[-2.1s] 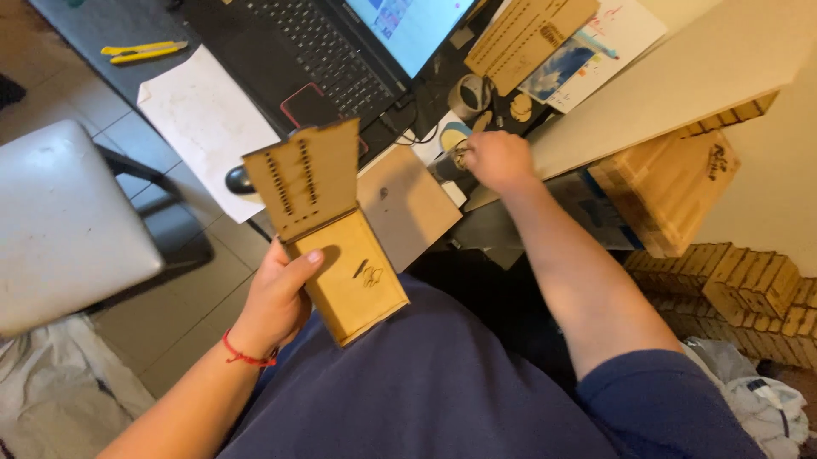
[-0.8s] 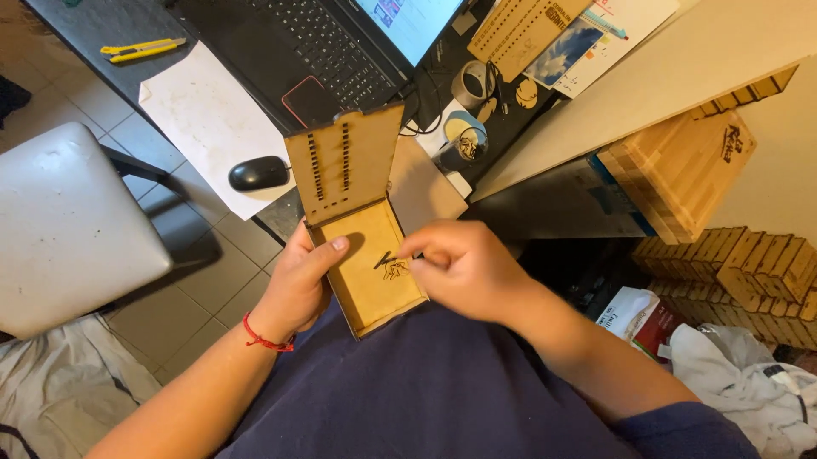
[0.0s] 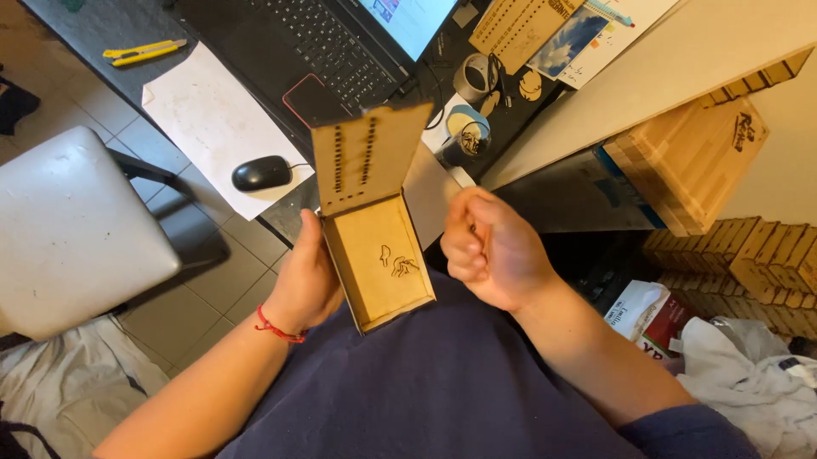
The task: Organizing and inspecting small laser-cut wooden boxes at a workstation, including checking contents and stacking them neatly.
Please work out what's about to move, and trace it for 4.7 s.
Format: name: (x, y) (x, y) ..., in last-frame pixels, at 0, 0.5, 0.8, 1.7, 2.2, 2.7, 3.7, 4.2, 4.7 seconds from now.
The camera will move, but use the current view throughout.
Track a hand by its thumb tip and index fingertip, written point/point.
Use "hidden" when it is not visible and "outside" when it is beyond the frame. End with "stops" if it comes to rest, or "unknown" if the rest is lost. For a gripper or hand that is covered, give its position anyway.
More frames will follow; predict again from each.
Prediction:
engraved wooden box with hinged lid: (373, 236) (386, 243) (395, 241) (727, 232) outside outside (812, 19) stops
engraved wooden box with hinged lid: (802, 261) (802, 261) (802, 261) (802, 261) (802, 261) (802, 261) (802, 261) (816, 259) (812, 240)
left hand: (304, 205)/(374, 196) (321, 210)/(396, 205) (368, 220)/(420, 215) (684, 246)/(699, 166) outside outside (738, 171)/(780, 123) unknown
right hand: (472, 200)/(457, 213) (446, 242)/(418, 233) (454, 271)/(427, 260) (794, 249)/(753, 245) outside/(770, 182) (763, 249)/(730, 247) (815, 278)/(797, 278) outside/(813, 277) outside

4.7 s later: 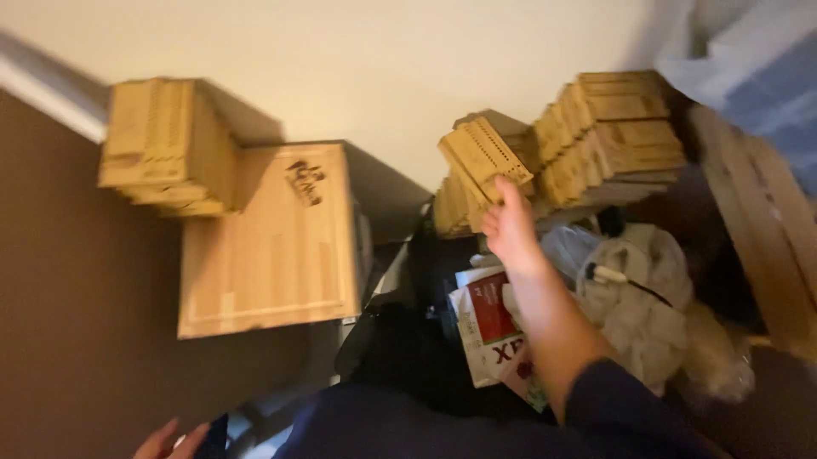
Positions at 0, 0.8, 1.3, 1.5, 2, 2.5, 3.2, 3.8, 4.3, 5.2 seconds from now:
engraved wooden box with hinged lid: (486, 158) outside outside outside outside outside outside outside outside outside
left hand: (209, 435)/(183, 423) outside outside outside outside outside outside outside outside outside
right hand: (497, 180)/(498, 189) outside outside outside outside outside outside outside outside outside

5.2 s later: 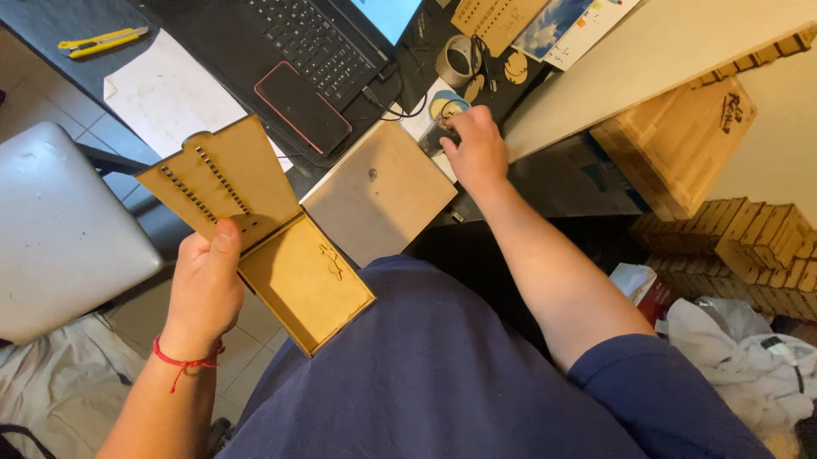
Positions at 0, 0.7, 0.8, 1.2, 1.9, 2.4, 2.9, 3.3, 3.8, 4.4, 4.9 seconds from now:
engraved wooden box with hinged lid: (283, 252) (266, 269) (269, 267) (268, 265) (260, 265) (267, 266) (271, 267) (269, 262) (273, 254) (275, 249) (272, 246)
clear glass of small wooden pegs: (443, 131) (435, 140) (425, 161) (412, 178) (407, 179) (401, 182) (413, 179) (432, 180) (474, 134) (454, 132) (452, 131)
few small wooden pegs: (331, 260) (317, 273) (320, 270) (318, 268) (311, 270) (318, 270) (321, 269) (323, 265) (326, 259) stops
left hand: (223, 224)/(252, 253) (206, 242)/(242, 246) (210, 239)/(196, 284) (210, 237)/(197, 281) (204, 238)/(208, 277) (211, 247)/(235, 263) (211, 248)/(237, 251) (217, 234)/(242, 216) (220, 240)/(243, 253) (220, 221)/(247, 205) (219, 224)/(246, 201)
right hand: (444, 144)/(451, 126) (419, 154)/(437, 110) (421, 180)/(424, 143) (420, 200)/(415, 166) (422, 198)/(413, 166) (415, 197)/(407, 169) (423, 199)/(418, 167) (432, 205)/(437, 162) (455, 139)/(489, 111) (433, 141)/(468, 116) (427, 190)/(424, 165)

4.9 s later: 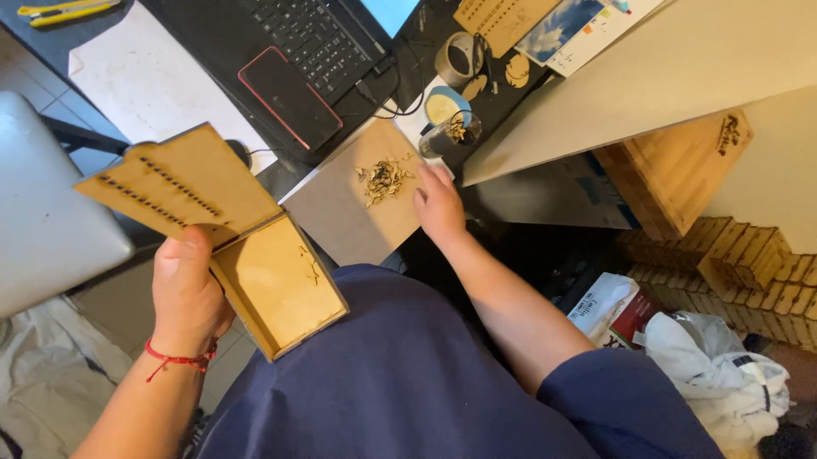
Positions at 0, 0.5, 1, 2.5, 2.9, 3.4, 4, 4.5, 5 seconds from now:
engraved wooden box with hinged lid: (253, 255) (252, 261) (257, 264) (345, 262) (359, 242) (478, 248) (715, 215) outside outside
left hand: (193, 232)/(226, 202) (187, 223)/(217, 207) (186, 225)/(225, 212) (274, 217)/(310, 193) (337, 231)/(325, 178) (475, 301)/(474, 217) (754, 235)/(744, 170) outside outside
right hand: (421, 192)/(419, 166) (411, 169)/(412, 163) (416, 177)/(414, 169) (390, 272)/(367, 272) (417, 303)/(391, 293) (528, 333)/(528, 317) outside/(794, 201) outside outside

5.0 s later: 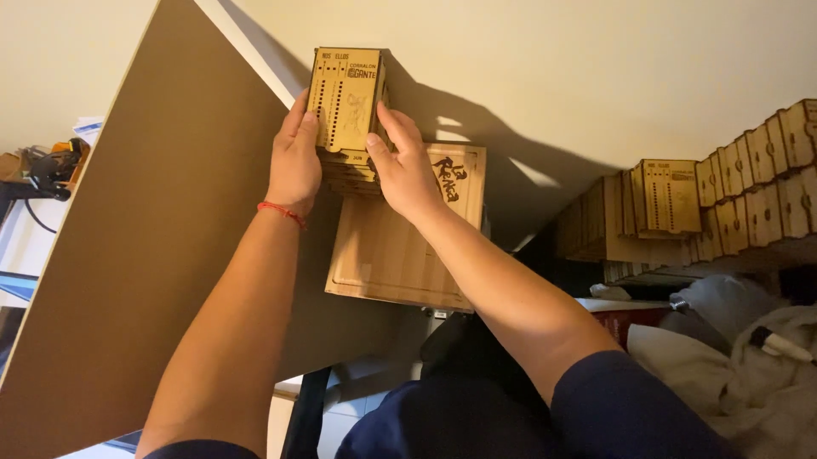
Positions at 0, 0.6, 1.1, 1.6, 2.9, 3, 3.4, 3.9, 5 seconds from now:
engraved wooden box with hinged lid: (669, 196) (669, 196) (669, 196) (668, 200) (526, 274) (446, 348) outside outside outside
left hand: (318, 112)/(319, 89) (327, 112)/(321, 91) (317, 247)/(307, 207) (312, 377)/(313, 342) (355, 437)/(347, 395) outside/(320, 406) outside outside outside
right hand: (369, 138)/(379, 103) (363, 139)/(378, 109) (563, 220)/(565, 205) (682, 227)/(671, 236) (563, 301)/(565, 290) (495, 348)/(505, 342) outside/(279, 455) outside outside

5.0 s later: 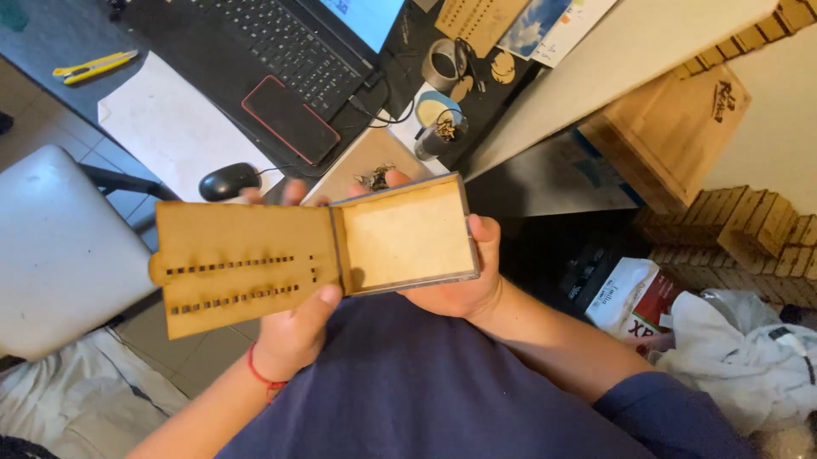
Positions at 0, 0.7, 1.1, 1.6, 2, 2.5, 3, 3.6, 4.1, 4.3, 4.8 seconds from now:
engraved wooden box with hinged lid: (351, 249) (281, 253) (216, 257) (213, 277) (206, 287) (249, 265) (267, 265) (266, 261) (288, 256) (307, 251) (335, 275)
few small wooden pegs: hidden hidden hidden hidden (395, 176) (328, 267) (324, 250) (333, 265) (354, 260) (360, 258) hidden
left hand: (329, 290)/(304, 236) (266, 277)/(245, 204) (173, 284)/(205, 204) (175, 304)/(208, 228) (174, 307)/(209, 229) (233, 258)/(281, 198) (247, 249)/(307, 201) (240, 248)/(301, 193) (269, 237)/(286, 186) (275, 217)/(287, 193) (305, 266)/(321, 229)
right hand: (466, 218)/(390, 178) (390, 251)/(378, 203) (435, 159)/(424, 145) (386, 187)/(373, 180) (395, 176)/(394, 173) (341, 264)/(338, 272) (356, 266)/(331, 270) (393, 227)/(391, 212) (401, 265)/(380, 253) (390, 273)/(371, 277) (387, 272)/(371, 281)

